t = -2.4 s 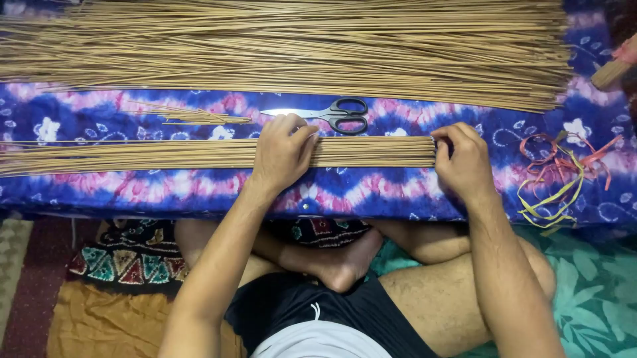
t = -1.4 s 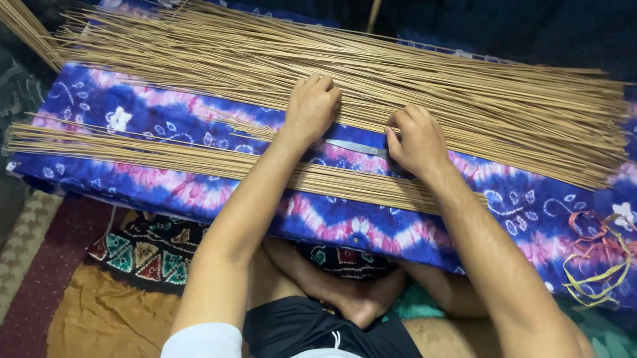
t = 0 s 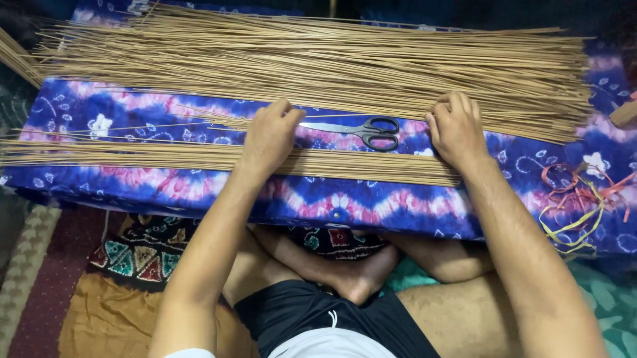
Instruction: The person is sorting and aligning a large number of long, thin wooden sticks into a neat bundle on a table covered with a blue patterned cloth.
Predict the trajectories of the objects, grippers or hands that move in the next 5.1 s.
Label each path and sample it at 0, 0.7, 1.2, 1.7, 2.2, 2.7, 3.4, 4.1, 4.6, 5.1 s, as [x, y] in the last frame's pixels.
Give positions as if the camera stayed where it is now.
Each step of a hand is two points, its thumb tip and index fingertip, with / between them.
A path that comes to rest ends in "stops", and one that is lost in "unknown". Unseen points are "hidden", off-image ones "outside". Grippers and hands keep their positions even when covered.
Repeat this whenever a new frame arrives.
long thin wooden stick: [274, 116] [255, 124] [198, 129] [217, 140] [250, 142] [251, 144] [257, 140] [264, 151] [262, 151] [278, 146]
left hand: [294, 118]/[302, 117] [317, 125]/[328, 125] [359, 144]/[366, 138] [353, 151]/[359, 147] [356, 147]/[355, 149] [344, 166]/[345, 155] [342, 158]/[343, 152] [354, 152]/[356, 151] [354, 152]/[355, 152] [378, 154]/[376, 158]
right hand: [428, 116]/[434, 114] [433, 140]/[434, 134] [432, 159]/[423, 147] [452, 161]/[444, 152] [464, 161]/[459, 154] [462, 165]/[460, 160] [465, 167]/[461, 161] [471, 153]/[480, 143] [466, 156]/[479, 143] [406, 159]/[402, 146]

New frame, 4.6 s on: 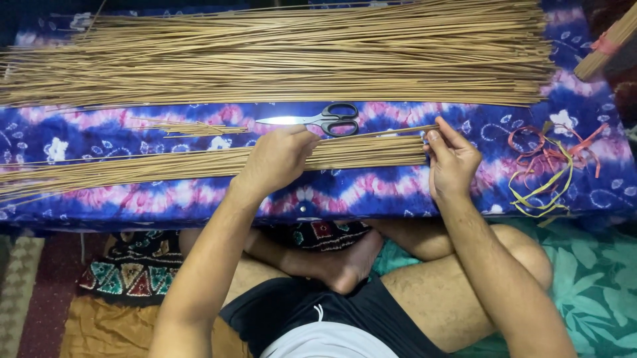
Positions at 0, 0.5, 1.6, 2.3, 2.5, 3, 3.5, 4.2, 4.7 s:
long thin wooden stick: [219, 158] [231, 151] [288, 142] [318, 144] [331, 144] [349, 145] [371, 163] [359, 167] [373, 189]
left hand: [312, 146]/[313, 147] [336, 146]/[336, 150] [305, 143]/[299, 145] [300, 145]/[293, 142] [293, 143]/[286, 143] [295, 140]/[285, 136] [324, 154]/[315, 150] [293, 134]/[295, 120] [288, 123]/[292, 107]
right hand: [430, 135]/[442, 119] [363, 147]/[358, 134] [371, 148]/[372, 148] [374, 153]/[377, 155] [375, 154]/[381, 157] [382, 154]/[379, 157] [353, 165]/[350, 167] [362, 168]/[354, 171] [364, 182]/[357, 188]

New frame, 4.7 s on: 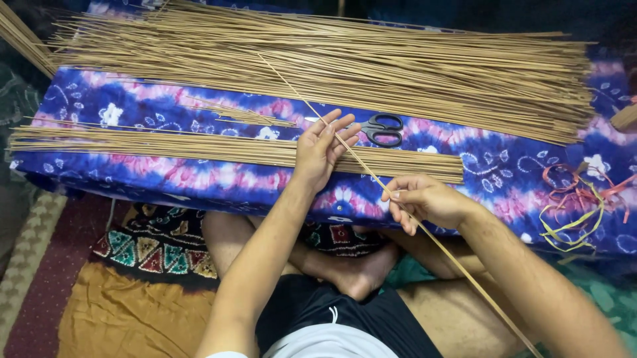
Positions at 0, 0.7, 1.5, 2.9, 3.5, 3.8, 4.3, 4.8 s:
black-handled scissors: [364, 127] [364, 127] [355, 128] [321, 121] [325, 123] [331, 124] [331, 123] [354, 111]
long thin wooden stick: [401, 203] [394, 225] [377, 215] [376, 218] [382, 224] [386, 228] [386, 229] [388, 234]
left hand: [331, 126]/[336, 111] [313, 141]/[314, 125] [313, 143]/[309, 122] [312, 144]/[316, 128] [314, 144]/[318, 128] [314, 144]/[318, 129] [320, 149]/[323, 131] [314, 144]/[319, 127]
right hand: [394, 194]/[385, 199] [395, 142]/[395, 136] [380, 141]/[379, 129] [356, 132]/[365, 121] [346, 145]/[372, 127] [350, 143]/[375, 126] [347, 146]/[375, 124] [373, 123]/[385, 115]

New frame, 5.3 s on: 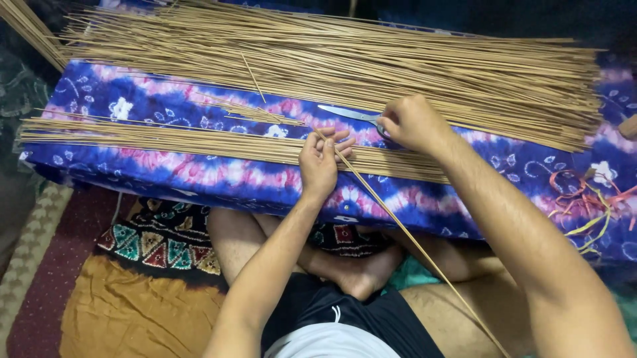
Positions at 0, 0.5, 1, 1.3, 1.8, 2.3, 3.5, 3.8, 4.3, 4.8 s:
long thin wooden stick: [414, 241] [435, 195] [447, 180] [443, 188] [411, 166] [335, 150] [269, 126] [275, 128] [276, 130] [280, 131]
left hand: [328, 141]/[331, 130] [257, 106]/[254, 96] [294, 119]/[248, 98] [383, 170]/[381, 169] [332, 155]/[335, 152] [326, 152]/[329, 152] [362, 137]/[361, 139] [360, 140]/[359, 141] [360, 145]/[357, 144] [358, 147]/[358, 146]
right hand: [386, 124]/[387, 123] [405, 178]/[403, 193] [410, 168]/[412, 178] [403, 173]/[399, 180] [424, 170]/[418, 170] [441, 172]/[436, 172] [478, 158]/[474, 151] [476, 160]/[473, 154] [473, 164]/[468, 158] [476, 166]/[468, 159]

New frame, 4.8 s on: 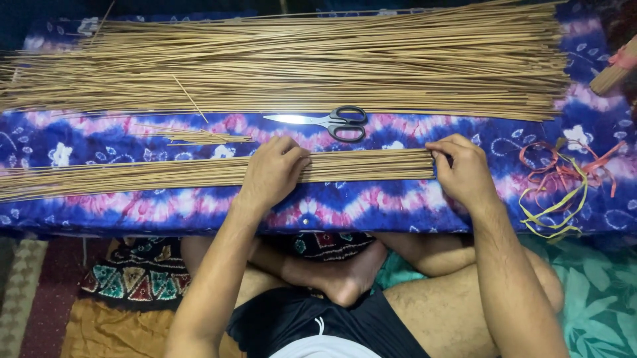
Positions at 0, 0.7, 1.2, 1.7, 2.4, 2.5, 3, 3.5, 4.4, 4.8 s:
short thin stick offcut: [190, 98] [190, 98] [190, 98] [190, 98] [189, 107] [190, 104] [197, 126] [209, 138] hidden hidden
left hand: [305, 160]/[304, 159] [303, 162]/[304, 157] [302, 162]/[303, 156] [290, 159]/[287, 148] [180, 149]/[181, 143] [177, 150]/[180, 143] [172, 147]/[175, 142] [176, 148]/[179, 143] [225, 129]/[227, 124] [225, 129]/[226, 124]
right hand: [436, 155]/[426, 150] [442, 157]/[427, 150] [444, 157]/[432, 150] [444, 150]/[439, 141] [210, 130]/[220, 124] [204, 126]/[217, 119] [225, 135]/[232, 133] [234, 134]/[237, 128] [293, 52]/[295, 54] [298, 53]/[296, 52]

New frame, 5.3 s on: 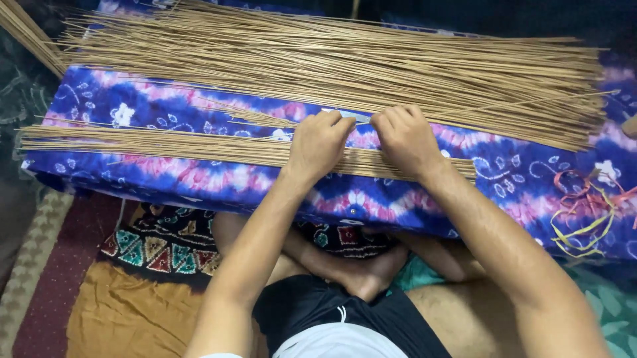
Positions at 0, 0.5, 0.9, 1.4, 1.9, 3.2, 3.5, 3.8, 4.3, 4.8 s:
long thin wooden stick: [363, 114] [347, 138] [298, 138] [265, 140] [237, 143] [270, 141] [270, 141] [268, 141] hidden hidden
left hand: [346, 127]/[351, 124] [327, 137]/[326, 139] [343, 144]/[347, 146] [364, 148]/[367, 152] [360, 155]/[363, 152] [376, 151]/[376, 153] [375, 152]/[374, 153] [373, 156]/[373, 154] [369, 151]/[370, 149] [340, 110]/[340, 106]
right hand: [378, 125]/[376, 124] [435, 147]/[435, 142] [434, 159]/[433, 153] [434, 164]/[434, 157] [464, 171]/[461, 161] [482, 175]/[475, 166] [480, 177]/[470, 166] [478, 178]/[468, 167] [480, 174]/[476, 161] [406, 136]/[413, 119]

